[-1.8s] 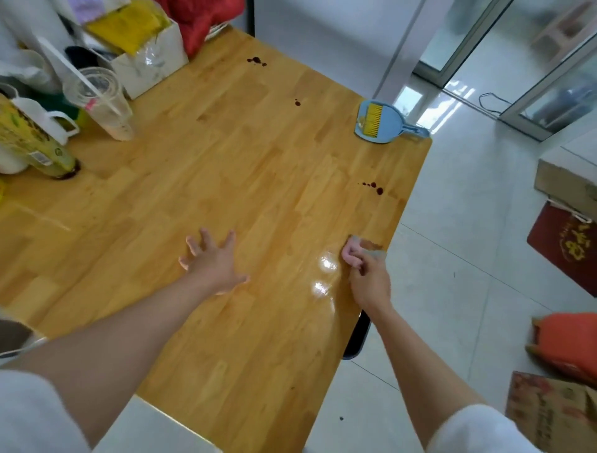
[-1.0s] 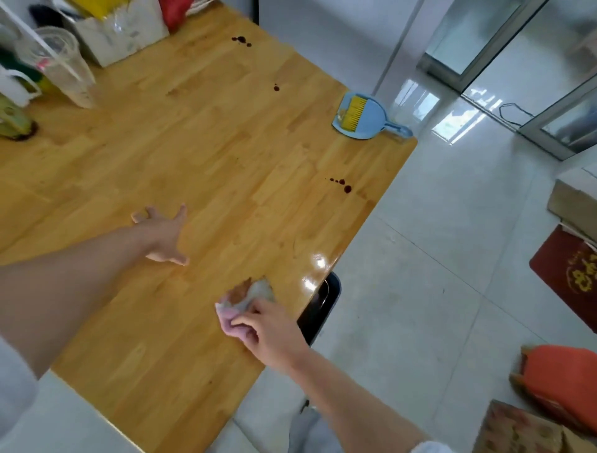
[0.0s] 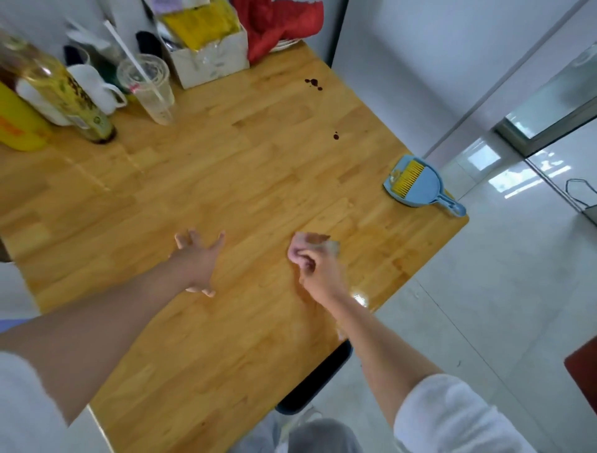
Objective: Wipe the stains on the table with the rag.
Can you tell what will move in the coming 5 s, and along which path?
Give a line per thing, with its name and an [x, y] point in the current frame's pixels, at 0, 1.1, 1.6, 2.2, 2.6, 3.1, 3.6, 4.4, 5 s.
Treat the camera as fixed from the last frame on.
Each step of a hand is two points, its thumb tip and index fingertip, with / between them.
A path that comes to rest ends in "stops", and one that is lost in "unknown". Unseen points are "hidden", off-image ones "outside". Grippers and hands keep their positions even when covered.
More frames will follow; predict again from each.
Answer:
pink and brown stained rag: [311, 248] [380, 243] [485, 177] [424, 200] [335, 233] [314, 251] [362, 244] [444, 198] [404, 200]
blue dustpan with yellow brush: [417, 184] [417, 184] [422, 182] [397, 185] [301, 220] [259, 244] [254, 245] stops
left hand: [218, 292]/[223, 226] [348, 225]/[348, 198] [425, 211]/[403, 158] [405, 215]/[383, 162] [312, 255]/[286, 191] [265, 286]/[245, 215] [325, 216]/[315, 183] [326, 212]/[304, 175] [327, 209]/[306, 171]
right hand: [304, 262]/[291, 259] [388, 259]/[378, 256] [492, 179]/[485, 182] [435, 189]/[421, 187] [341, 219]/[326, 218] [321, 235]/[304, 236] [369, 263]/[357, 258] [442, 211]/[433, 203] [395, 216]/[387, 209]

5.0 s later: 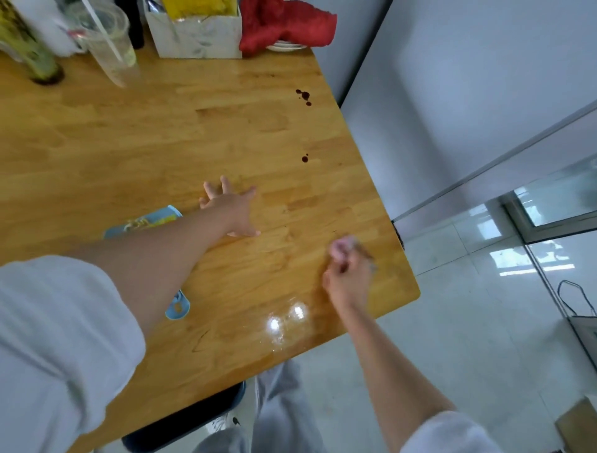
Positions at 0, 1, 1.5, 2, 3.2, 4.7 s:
pink and brown stained rag: [348, 252] [338, 184] [329, 184] [320, 214] [271, 153] [321, 95]
left hand: [261, 234]/[255, 185] [222, 180]/[188, 136] [223, 181]/[189, 136] [223, 181]/[188, 135] [191, 159]/[171, 126] [201, 131]/[159, 97]
right hand: [334, 266]/[325, 256] [325, 198]/[319, 186] [322, 200]/[316, 193] [310, 225]/[304, 222] [276, 165]/[266, 166] [322, 106]/[311, 97]

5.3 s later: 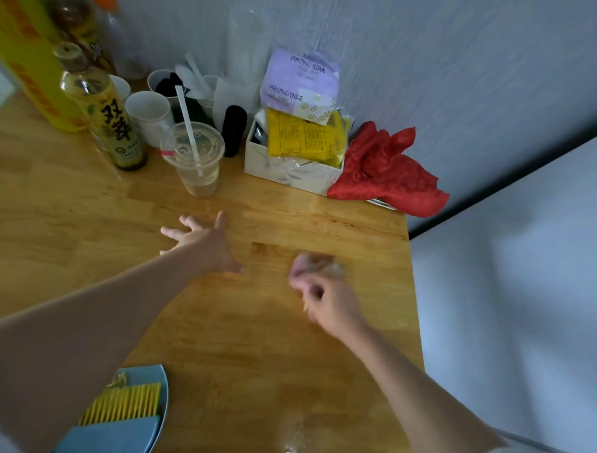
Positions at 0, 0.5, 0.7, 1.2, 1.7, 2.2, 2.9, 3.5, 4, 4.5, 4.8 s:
pink and brown stained rag: [312, 271] [308, 264] [397, 231] [394, 228] [248, 210] [211, 240] [365, 295] [380, 324] [373, 248] [347, 247] [376, 291]
left hand: [248, 270]/[220, 209] [250, 268]/[218, 209] [250, 268]/[219, 209] [248, 268]/[220, 209] [242, 271]/[217, 214] [184, 270]/[185, 219] [185, 273]/[186, 219] [252, 295]/[236, 231] stops
right hand: [308, 288]/[294, 283] [306, 281]/[294, 275] [390, 239]/[389, 228] [393, 243]/[383, 230] [250, 223]/[236, 223] [207, 258]/[186, 248] [363, 312]/[349, 290] [361, 340]/[355, 314] [360, 257]/[353, 239] [366, 248]/[352, 231] [403, 296]/[396, 282]

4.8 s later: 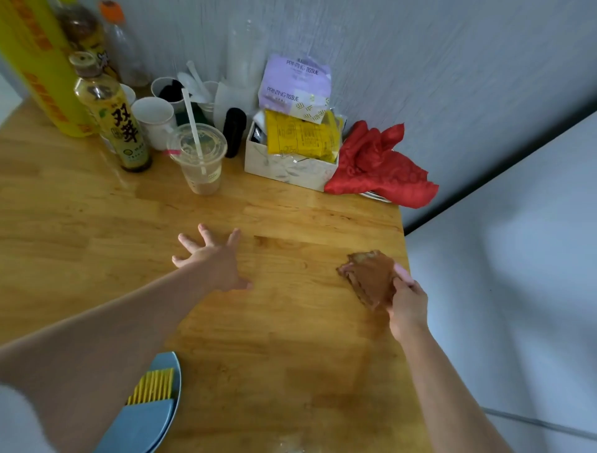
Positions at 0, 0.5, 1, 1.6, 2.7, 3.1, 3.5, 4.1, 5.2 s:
pink and brown stained rag: [373, 277] [366, 260] [387, 225] [381, 223] [250, 218] [363, 225] [336, 245] [384, 286] [341, 357]
left hand: [255, 286]/[237, 228] [253, 286]/[237, 228] [253, 285]/[236, 227] [225, 257]/[212, 211] [213, 259]/[196, 211] [213, 260]/[197, 210] [195, 270]/[187, 228] [189, 293]/[191, 251] [223, 385]/[197, 309]
right hand: [398, 281]/[391, 268] [387, 270]/[386, 261] [380, 240]/[374, 224] [380, 234]/[389, 221] [250, 235]/[247, 210] [348, 234]/[365, 215] [328, 263]/[338, 237] [371, 301]/[387, 279] [343, 380]/[345, 356]

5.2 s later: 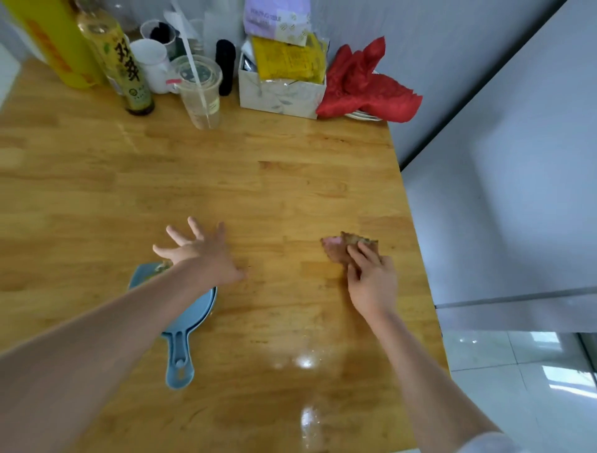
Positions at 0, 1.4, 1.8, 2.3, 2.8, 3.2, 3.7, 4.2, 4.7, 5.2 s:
pink and brown stained rag: [348, 249] [339, 318] [308, 299] [376, 273] [302, 371] [390, 320] [399, 378] [410, 402] [395, 392] [395, 383]
left hand: [253, 272]/[221, 220] [256, 290]/[254, 233] [276, 280]/[266, 216] [274, 279]/[265, 216] [284, 313]/[278, 264] [282, 324]/[281, 266] [281, 323]/[280, 266] [280, 323]/[276, 266] [280, 322]/[276, 264] [280, 323]/[281, 269]
right hand: [352, 266]/[352, 250] [345, 337]/[335, 313] [318, 317]/[305, 296] [380, 290]/[371, 271] [314, 391]/[296, 372] [390, 340]/[384, 312] [392, 407]/[387, 374] [400, 426]/[403, 396] [381, 419]/[380, 378] [384, 405]/[391, 378]

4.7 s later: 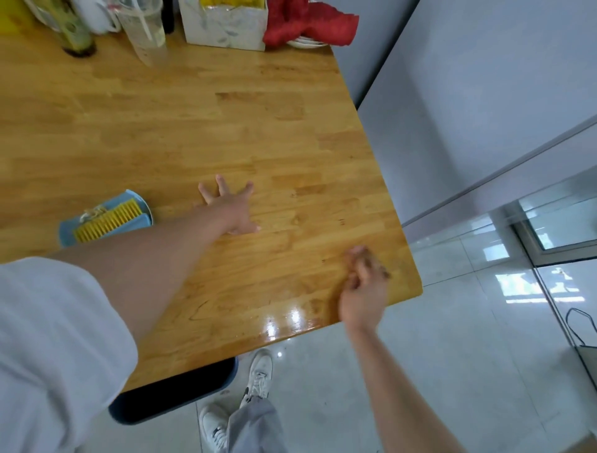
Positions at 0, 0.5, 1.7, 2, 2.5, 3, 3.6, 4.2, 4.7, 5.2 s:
pink and brown stained rag: [366, 262] [366, 258] [182, 270] [192, 290] [192, 292] [125, 324] outside outside outside [19, 262]
blue dustpan with yellow brush: [110, 230] [110, 230] [115, 232] [159, 200] [266, 210] stops
left hand: [261, 228]/[249, 182] [261, 227]/[254, 184] [120, 274]/[146, 269] [176, 239]/[195, 233] [279, 250]/[297, 245] [77, 232]/[89, 199] outside outside outside outside
right hand: [358, 285]/[353, 256] [359, 276]/[362, 257] [178, 297]/[170, 272] [200, 317]/[188, 293] [200, 309]/[187, 289] [114, 352]/[114, 326] outside outside outside [11, 285]/[13, 270]

